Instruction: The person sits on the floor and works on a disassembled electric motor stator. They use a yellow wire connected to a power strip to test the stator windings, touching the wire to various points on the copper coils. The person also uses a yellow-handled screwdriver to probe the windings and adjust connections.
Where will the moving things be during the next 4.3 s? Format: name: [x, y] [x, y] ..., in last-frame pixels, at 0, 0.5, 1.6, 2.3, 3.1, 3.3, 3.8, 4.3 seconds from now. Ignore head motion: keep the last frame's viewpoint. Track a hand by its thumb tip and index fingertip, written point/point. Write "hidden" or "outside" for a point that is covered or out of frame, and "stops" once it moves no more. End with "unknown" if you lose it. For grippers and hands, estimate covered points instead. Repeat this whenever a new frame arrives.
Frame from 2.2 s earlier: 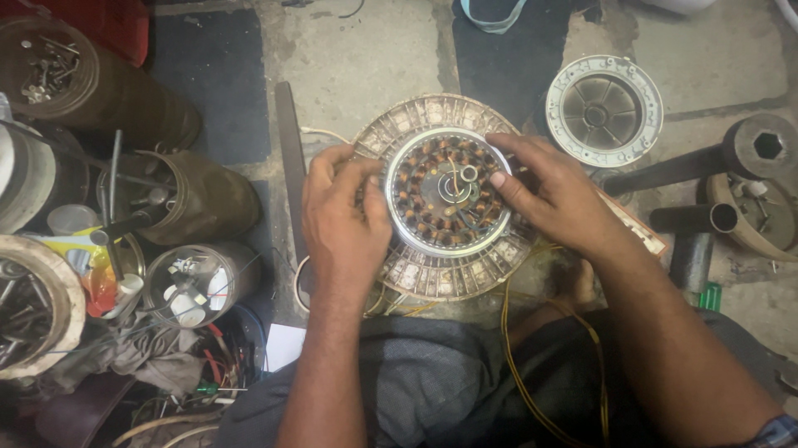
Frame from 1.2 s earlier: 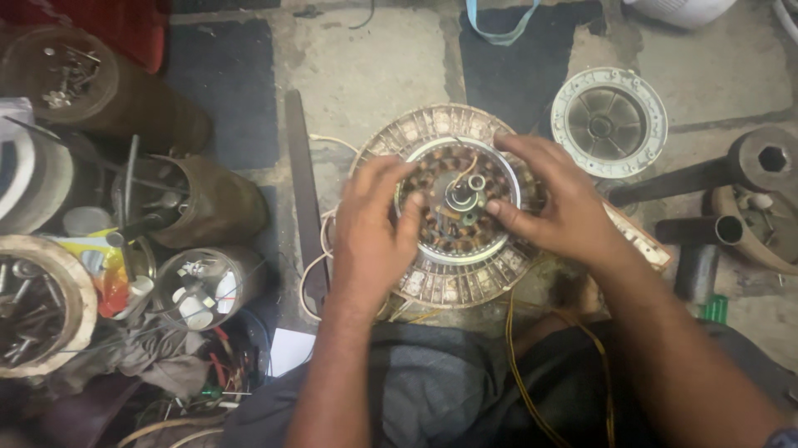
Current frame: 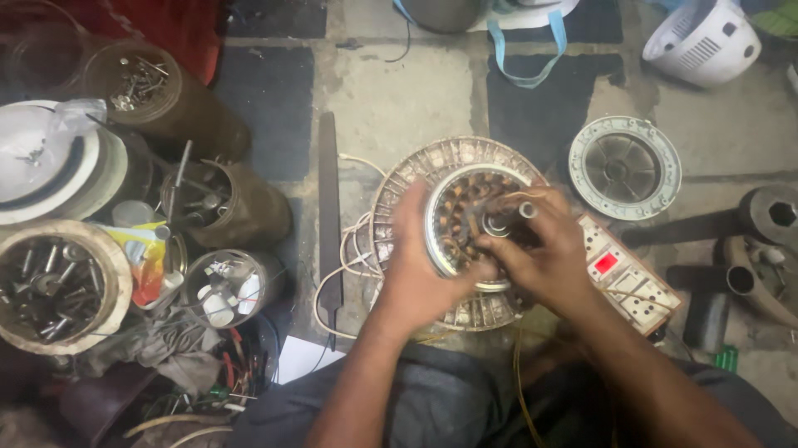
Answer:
motor stator with copper coils in round metal housing: [481, 225] [558, 188] [483, 228] stops
left hand: [475, 265]/[420, 180] [566, 292]/[531, 213] [420, 210]/[435, 200] [410, 210]/[432, 198] stops
right hand: [479, 239]/[495, 204] [601, 179]/[563, 166] [500, 219]/[493, 208] [511, 221]/[507, 196] [540, 202]/[531, 197] [539, 207]/[531, 200] stops

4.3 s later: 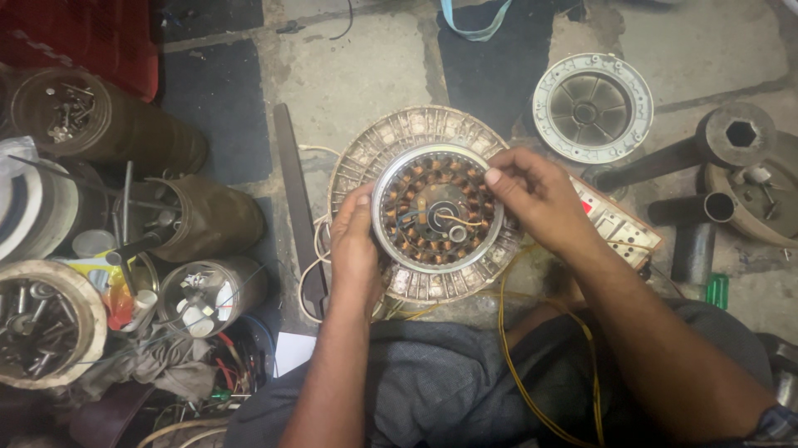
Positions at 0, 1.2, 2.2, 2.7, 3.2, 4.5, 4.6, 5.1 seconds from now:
motor stator with copper coils in round metal housing: [438, 207] [435, 210] [428, 210] [419, 213] [434, 202] [452, 193] stops
left hand: [363, 198]/[382, 183] [363, 200]/[381, 189] [377, 199]/[366, 192] [380, 194]/[369, 176] [370, 184]/[364, 181] [603, 363]/[594, 349] [605, 364]/[596, 350] [586, 362]/[582, 348]
right hand: [490, 178]/[487, 172] [488, 185]/[483, 174] [482, 184]/[477, 166] [487, 188]/[492, 183] [772, 198]/[768, 198] [568, 391]/[565, 361] [575, 388]/[580, 353] [581, 414]/[576, 385]

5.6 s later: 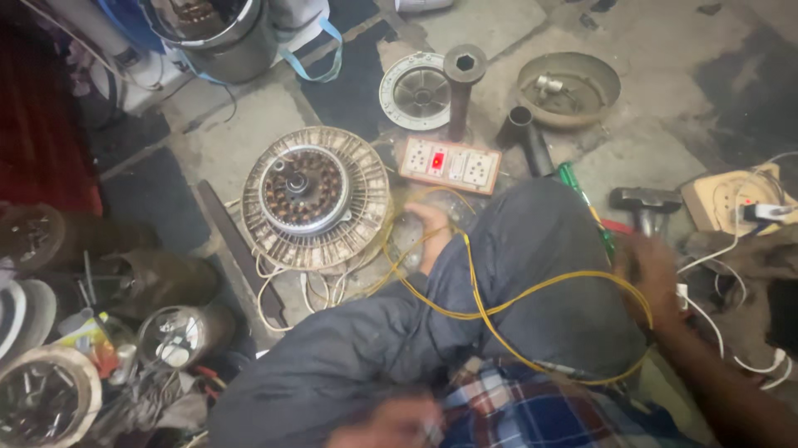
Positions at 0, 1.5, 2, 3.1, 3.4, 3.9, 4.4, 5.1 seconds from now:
motor stator with copper coils in round metal housing: [305, 190] [305, 190] [285, 179] stops
yellow-handled screwdriver: hidden [384, 80] [299, 115] [309, 123] [315, 129] [312, 133] [316, 135] [317, 137]
left hand: [422, 255]/[431, 248] [222, 190]/[214, 175] [232, 183]/[227, 168] [263, 185]/[246, 159] stops
right hand: [612, 251]/[614, 241] [385, 101]/[393, 95] [307, 128]/[312, 117] [309, 149]/[307, 142] [314, 153]/[311, 146] [311, 155]/[308, 149] [315, 156]/[313, 149] [316, 155]/[316, 150]

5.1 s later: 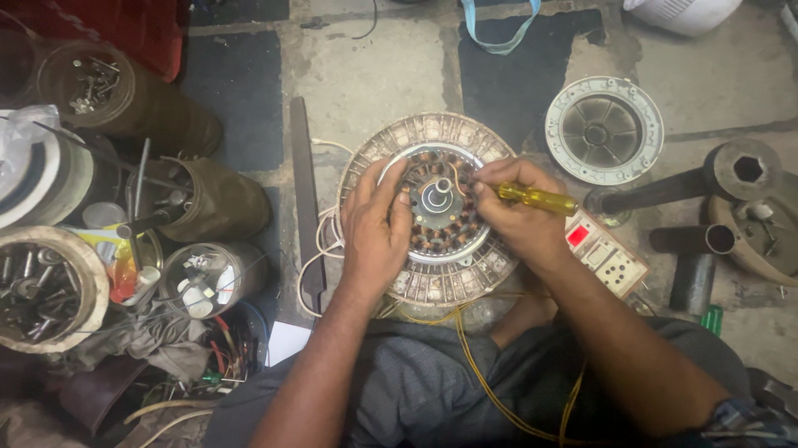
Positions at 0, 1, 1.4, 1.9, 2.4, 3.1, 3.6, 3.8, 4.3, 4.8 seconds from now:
yellow test wire: [486, 388] [486, 388] [486, 388] [486, 388] [486, 388] [486, 388] [486, 388] [554, 355] [549, 326] [574, 371]
left hand: [401, 197]/[400, 159] [401, 197]/[402, 158] [402, 198]/[401, 159] [402, 198]/[403, 158] [402, 197]/[401, 158] [405, 190]/[402, 163] [242, 172]/[241, 165] [287, 212]/[286, 211] [355, 297]/[352, 287] [361, 332]/[354, 331]
right hand: [480, 187]/[486, 183] [478, 190]/[484, 186] [480, 191]/[489, 184] [479, 190]/[486, 184] [480, 190]/[487, 184] [514, 234]/[534, 180] [523, 278]/[533, 269] [473, 364]/[475, 339] [430, 307]/[431, 301] [424, 349]/[420, 334]

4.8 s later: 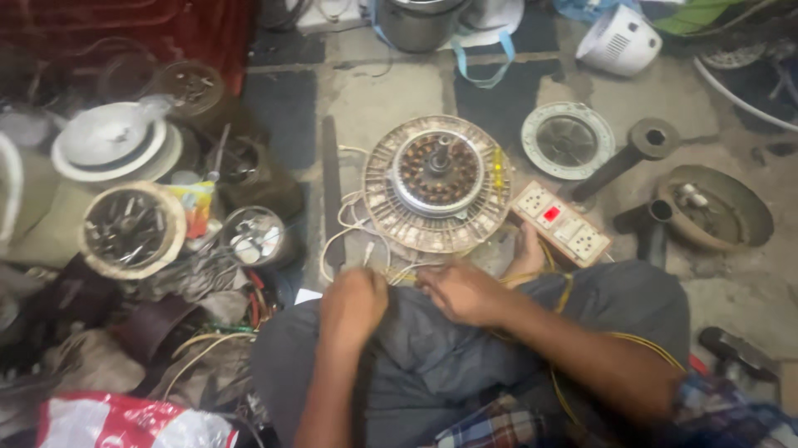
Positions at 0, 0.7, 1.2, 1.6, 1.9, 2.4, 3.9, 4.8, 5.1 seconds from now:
yellow test wire: [549, 305] [549, 329] [549, 326] [547, 325] [539, 322] [535, 312] [527, 285] [524, 285] [498, 251]
left hand: [378, 271]/[371, 277] [356, 247]/[361, 245] [365, 239]/[368, 239] [361, 237]/[364, 237] [354, 238]/[363, 239] [344, 238]/[354, 243] [346, 240]/[358, 239] [430, 236]/[432, 236] [413, 207]/[418, 208]
right hand: [428, 293]/[425, 282] [716, 293]/[720, 278] [660, 412]/[658, 414] [694, 435]/[683, 417] [607, 305]/[612, 282] [548, 278]/[553, 275] [577, 208]/[579, 197] [467, 263]/[461, 241] [495, 217]/[484, 224]

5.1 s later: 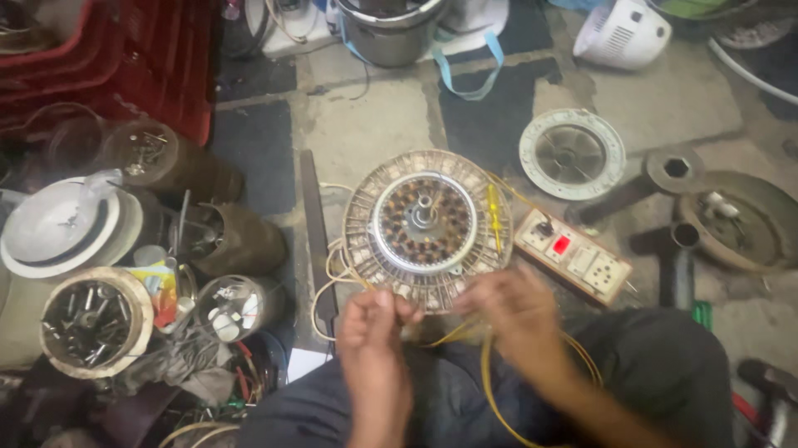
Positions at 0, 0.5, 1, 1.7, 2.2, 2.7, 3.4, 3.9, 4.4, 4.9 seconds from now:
yellow test wire: [489, 342] [534, 264] [526, 273] [534, 274] [535, 271] [536, 272] stops
left hand: [390, 289]/[396, 287] [368, 201]/[366, 199] [350, 252]/[352, 259] [359, 251]/[360, 260] [354, 248]/[357, 258] [355, 248]/[357, 257] [343, 216]/[346, 205] [378, 231]/[382, 212] [360, 250]/[362, 239] [362, 245]/[366, 235]
right hand: [487, 287]/[476, 293] [572, 200]/[565, 197] [541, 208]/[539, 205] [544, 208]/[541, 202] [547, 207]/[545, 202] [545, 206]/[541, 202] [518, 219]/[518, 215] stops

